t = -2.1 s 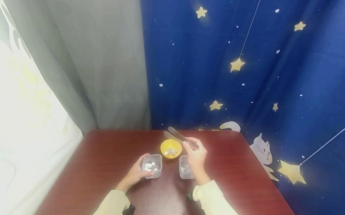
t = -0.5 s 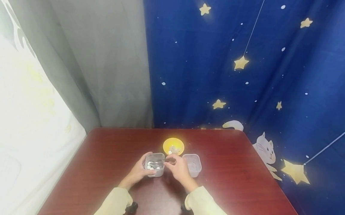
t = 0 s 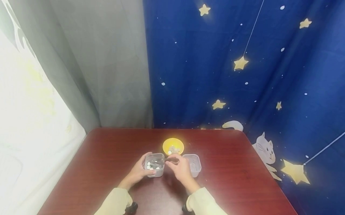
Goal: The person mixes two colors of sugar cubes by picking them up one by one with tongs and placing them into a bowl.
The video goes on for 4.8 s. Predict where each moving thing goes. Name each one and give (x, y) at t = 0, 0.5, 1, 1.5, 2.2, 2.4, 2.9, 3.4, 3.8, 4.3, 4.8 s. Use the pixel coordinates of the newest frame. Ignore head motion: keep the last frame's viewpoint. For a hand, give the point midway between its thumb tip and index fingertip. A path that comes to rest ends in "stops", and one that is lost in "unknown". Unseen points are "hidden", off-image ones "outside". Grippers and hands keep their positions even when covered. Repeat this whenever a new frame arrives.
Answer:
metal tongs: (163, 160) (171, 154) (177, 145) (185, 137) (176, 149) (173, 152) (165, 159) (162, 164) (162, 165) (164, 163) (168, 157)
white sugar cube: (151, 162) (156, 151) (161, 140) (169, 130) (170, 143) (171, 146) stops
white sugar cube: (156, 163) (156, 163) (156, 163) (156, 163) (156, 163) (156, 163) (156, 163) (156, 163) (156, 163) (153, 162) (155, 153)
right hand: (163, 161) (172, 156) (180, 147) (188, 139) (179, 150) (174, 154) (164, 159) (161, 164) (159, 165) (163, 164) (168, 159)

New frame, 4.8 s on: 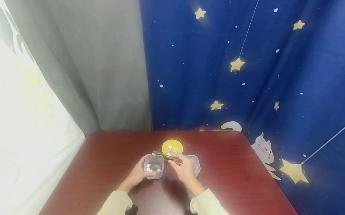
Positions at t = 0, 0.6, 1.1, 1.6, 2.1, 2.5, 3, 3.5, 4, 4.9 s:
metal tongs: (167, 157) (174, 148) (177, 148) (171, 153) (166, 158) (162, 164) (161, 165) (161, 164) (161, 164) (169, 156)
white sugar cube: (154, 154) (161, 141) (167, 150) stops
white sugar cube: hidden (150, 165) (150, 165) (150, 165) (150, 165) hidden hidden hidden (150, 165) (155, 153)
right hand: (167, 159) (176, 151) (179, 151) (172, 156) (166, 161) (163, 165) (160, 165) (160, 165) (161, 163) (170, 158)

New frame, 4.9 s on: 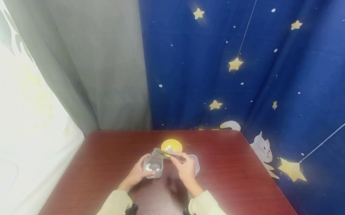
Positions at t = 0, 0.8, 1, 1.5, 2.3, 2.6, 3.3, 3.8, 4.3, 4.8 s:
metal tongs: (169, 155) (178, 142) (179, 139) (183, 140) (164, 159) (162, 161) (160, 164) (161, 162) (164, 158) (170, 151)
white sugar cube: (154, 153) (163, 135) (165, 132) (169, 150) hidden hidden hidden hidden hidden hidden
white sugar cube: hidden (148, 167) (148, 167) (148, 167) (148, 167) (148, 166) (148, 165) (149, 164) (150, 158) (156, 148)
right hand: (170, 157) (180, 144) (182, 142) (186, 143) (165, 159) (161, 161) (160, 163) (161, 162) (165, 158) (171, 152)

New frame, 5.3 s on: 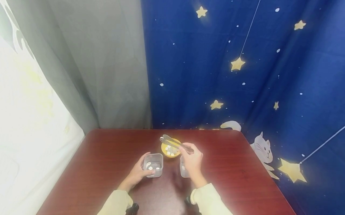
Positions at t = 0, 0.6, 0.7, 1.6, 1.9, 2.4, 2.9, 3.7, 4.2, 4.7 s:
metal tongs: (176, 144) (180, 141) (181, 142) (166, 157) (162, 161) (160, 164) (162, 163) (168, 154) (174, 144) (178, 138)
white sugar cube: (162, 139) (166, 146) (166, 146) hidden hidden hidden hidden hidden hidden hidden
white sugar cube: (150, 168) (150, 168) (150, 168) (150, 168) (150, 168) (150, 167) (150, 166) (153, 152) (159, 139) (163, 132)
right hand: (178, 146) (183, 144) (183, 144) (167, 157) (163, 160) (159, 163) (162, 162) (168, 155) (175, 146) (179, 140)

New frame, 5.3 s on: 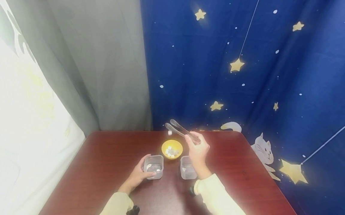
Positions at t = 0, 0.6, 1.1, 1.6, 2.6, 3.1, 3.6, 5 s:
metal tongs: (182, 132) (173, 143) (165, 156) (162, 163) (161, 165) (163, 159) (164, 156) (162, 161)
right hand: (185, 134) (176, 144) (165, 155) (163, 159) (159, 164) (163, 159) (164, 157) (162, 160)

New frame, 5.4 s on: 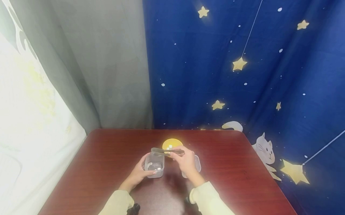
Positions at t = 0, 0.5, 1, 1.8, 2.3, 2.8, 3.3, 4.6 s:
metal tongs: (168, 152) (174, 142) (183, 135) (182, 138) (169, 152) (163, 161) (162, 162) (169, 150)
white sugar cube: (153, 152) (159, 138) (167, 129) (170, 147) hidden hidden hidden hidden
right hand: (168, 152) (176, 143) (185, 137) (184, 140) (170, 152) (164, 160) (161, 162) (170, 150)

